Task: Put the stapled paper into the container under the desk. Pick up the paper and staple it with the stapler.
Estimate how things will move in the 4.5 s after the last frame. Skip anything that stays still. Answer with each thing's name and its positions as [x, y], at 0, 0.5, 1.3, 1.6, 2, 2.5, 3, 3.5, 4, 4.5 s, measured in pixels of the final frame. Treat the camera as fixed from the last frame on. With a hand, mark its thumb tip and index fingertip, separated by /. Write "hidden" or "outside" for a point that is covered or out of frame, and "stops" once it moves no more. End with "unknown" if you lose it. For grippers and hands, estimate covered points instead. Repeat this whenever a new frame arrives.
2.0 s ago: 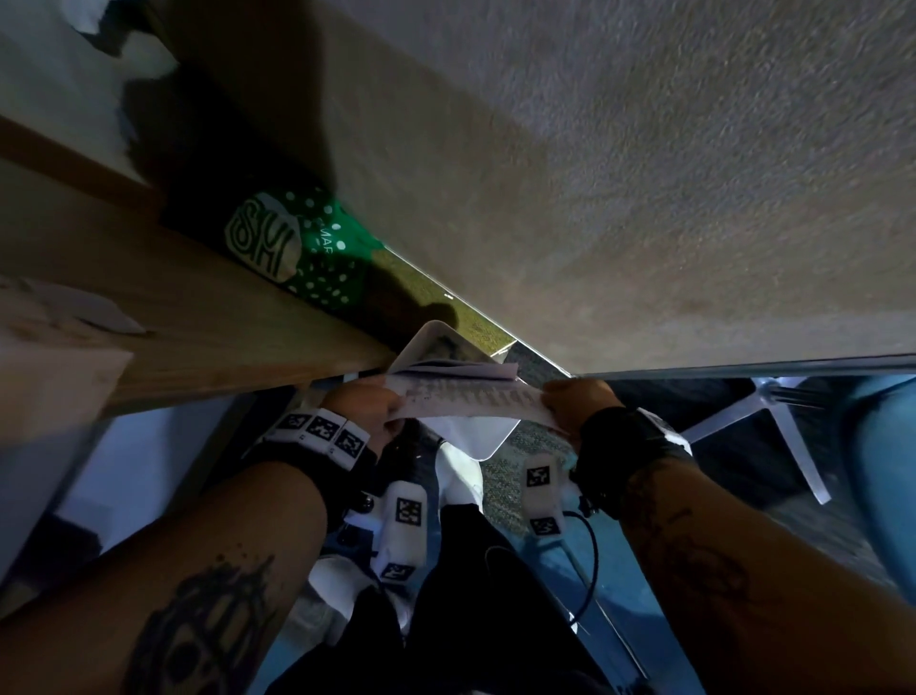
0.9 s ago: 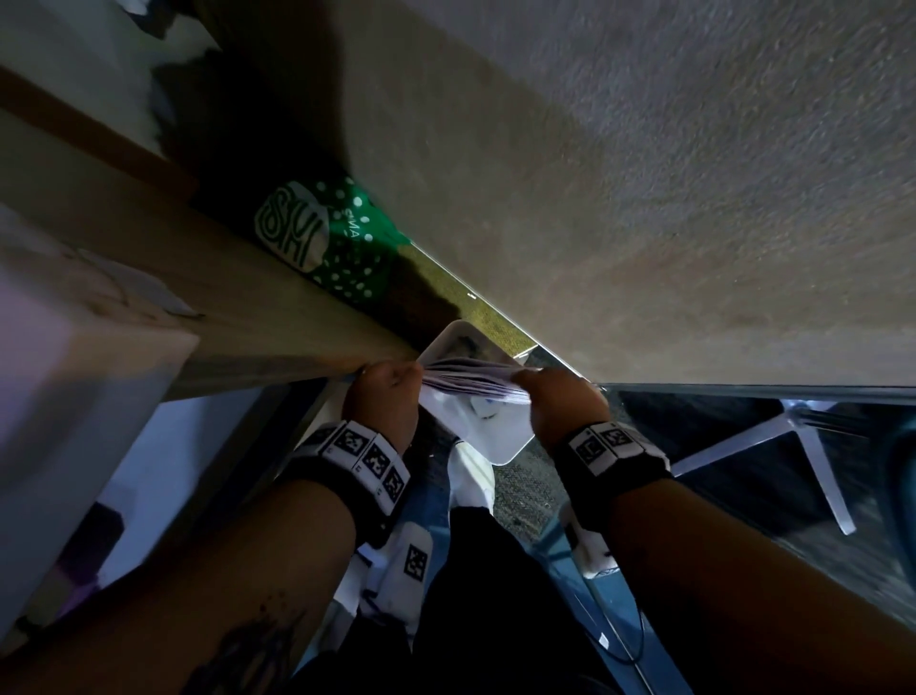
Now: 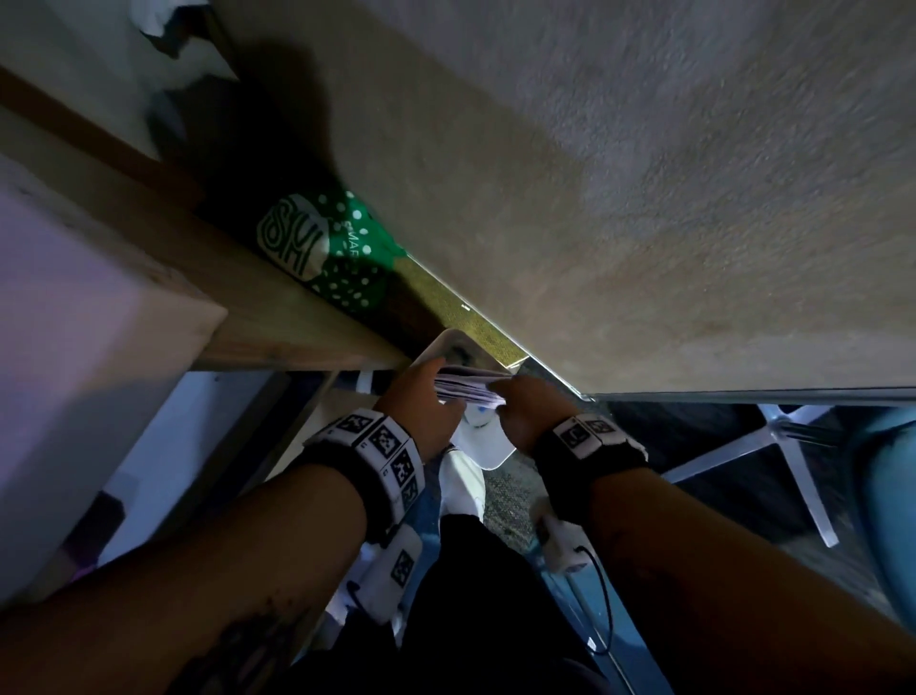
printed stapled paper: [468, 394] [476, 472] hidden hidden hidden hidden hidden hidden hidden hidden
left hand: [459, 391]/[456, 358] [494, 304]/[489, 224] unknown
right hand: [503, 402]/[487, 388] [508, 244]/[473, 208] unknown

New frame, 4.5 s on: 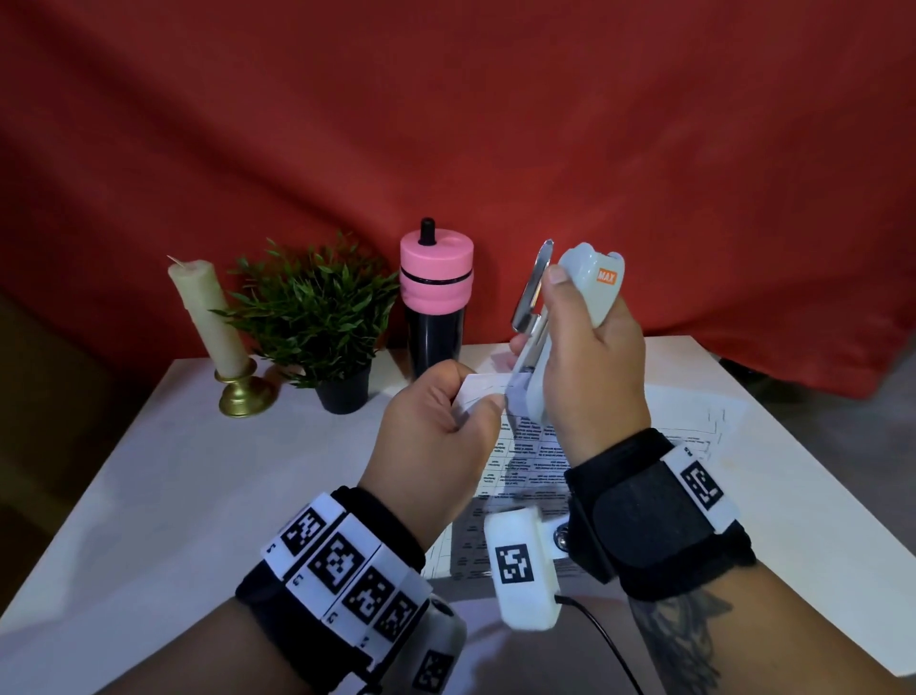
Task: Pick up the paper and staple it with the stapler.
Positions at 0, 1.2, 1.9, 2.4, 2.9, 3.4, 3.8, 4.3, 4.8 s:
printed paper sheets: [530, 480] [570, 446] [588, 440] [577, 412] [608, 384] [677, 433] [661, 425] [632, 378] [670, 384]
white stapler: [564, 322] [639, 316] [594, 304] [646, 310] [683, 320] [636, 291] [644, 286] [684, 288] [675, 295]
left hand: [499, 393]/[502, 408] [499, 381]/[504, 364] [533, 392]/[529, 380] [488, 399]/[525, 375] [516, 409]/[517, 404] [525, 370]/[541, 364] [532, 377]/[546, 365] [512, 415]/[534, 393] [509, 363]/[529, 346]
right hand: [547, 269]/[538, 290] [647, 265]/[618, 294] [586, 239]/[562, 291] [653, 250]/[625, 288] [707, 264]/[662, 298] [639, 220]/[608, 265] [636, 208]/[618, 279] [706, 222]/[660, 262] [689, 231]/[646, 260]

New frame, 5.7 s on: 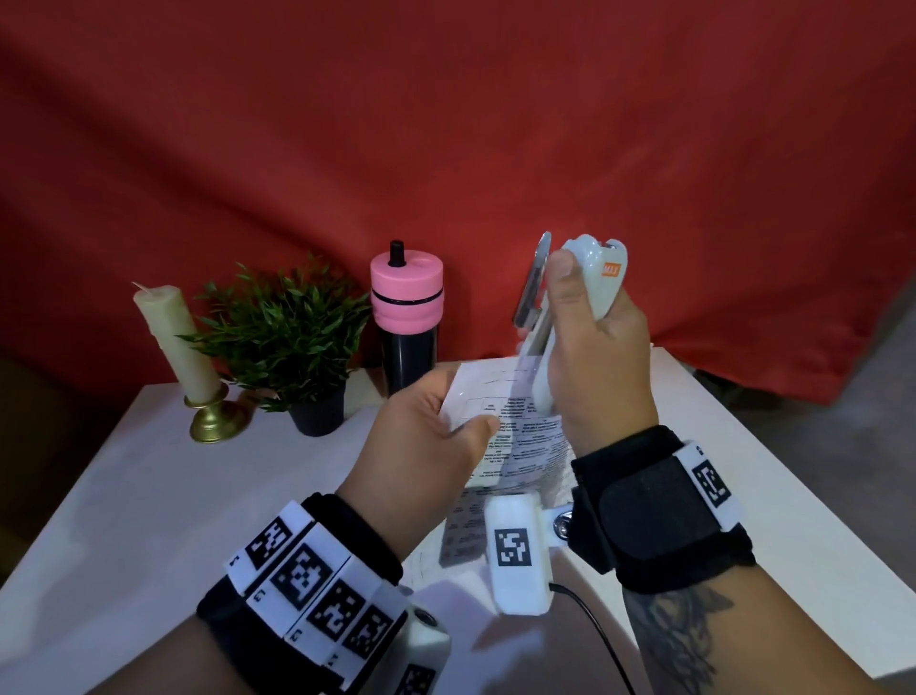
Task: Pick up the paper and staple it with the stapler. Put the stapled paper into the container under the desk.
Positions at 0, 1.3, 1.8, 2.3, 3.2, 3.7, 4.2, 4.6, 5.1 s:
printed paper sheets: [518, 451] [503, 500] [522, 573] [608, 533] outside outside outside outside outside
white stapler: [570, 312] [620, 406] [608, 481] [634, 491] [696, 518] hidden hidden hidden hidden
left hand: [499, 412]/[514, 377] [443, 370]/[457, 340] [460, 448]/[495, 414] [584, 417]/[608, 371] outside outside outside outside outside
right hand: [551, 244]/[545, 292] [577, 373]/[598, 405] [591, 482]/[596, 474] [653, 458]/[652, 463] outside outside outside outside outside

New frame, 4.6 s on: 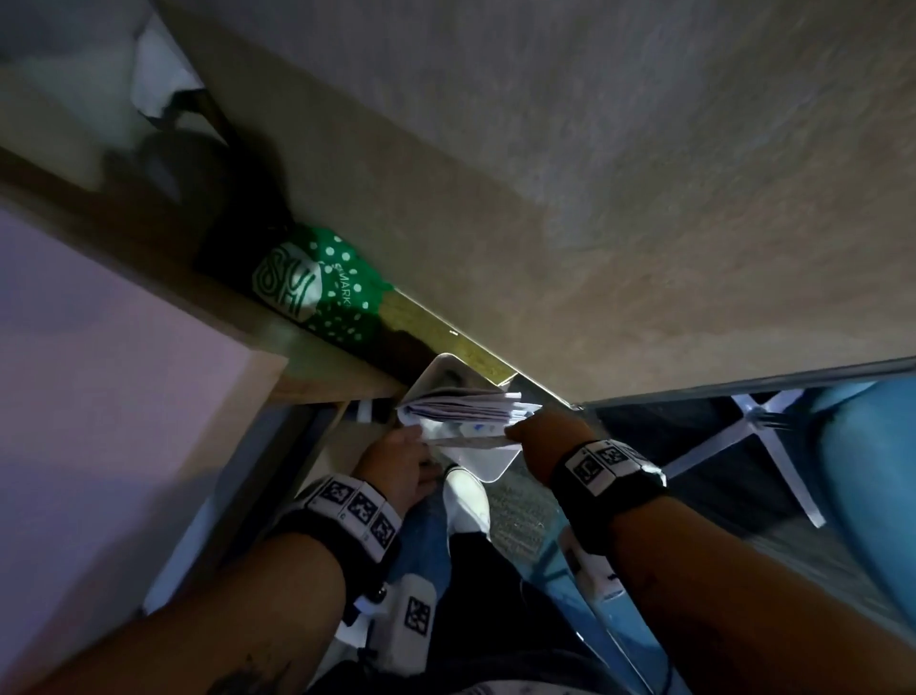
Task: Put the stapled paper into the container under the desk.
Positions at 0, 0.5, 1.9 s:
printed paper sheets: [469, 441] [457, 428] [458, 431]
left hand: [428, 444]/[432, 429] [422, 446]/[421, 418] [441, 443]/[437, 406]
right hand: [527, 437]/[504, 429] [495, 434]/[493, 433] [489, 455]/[484, 433]

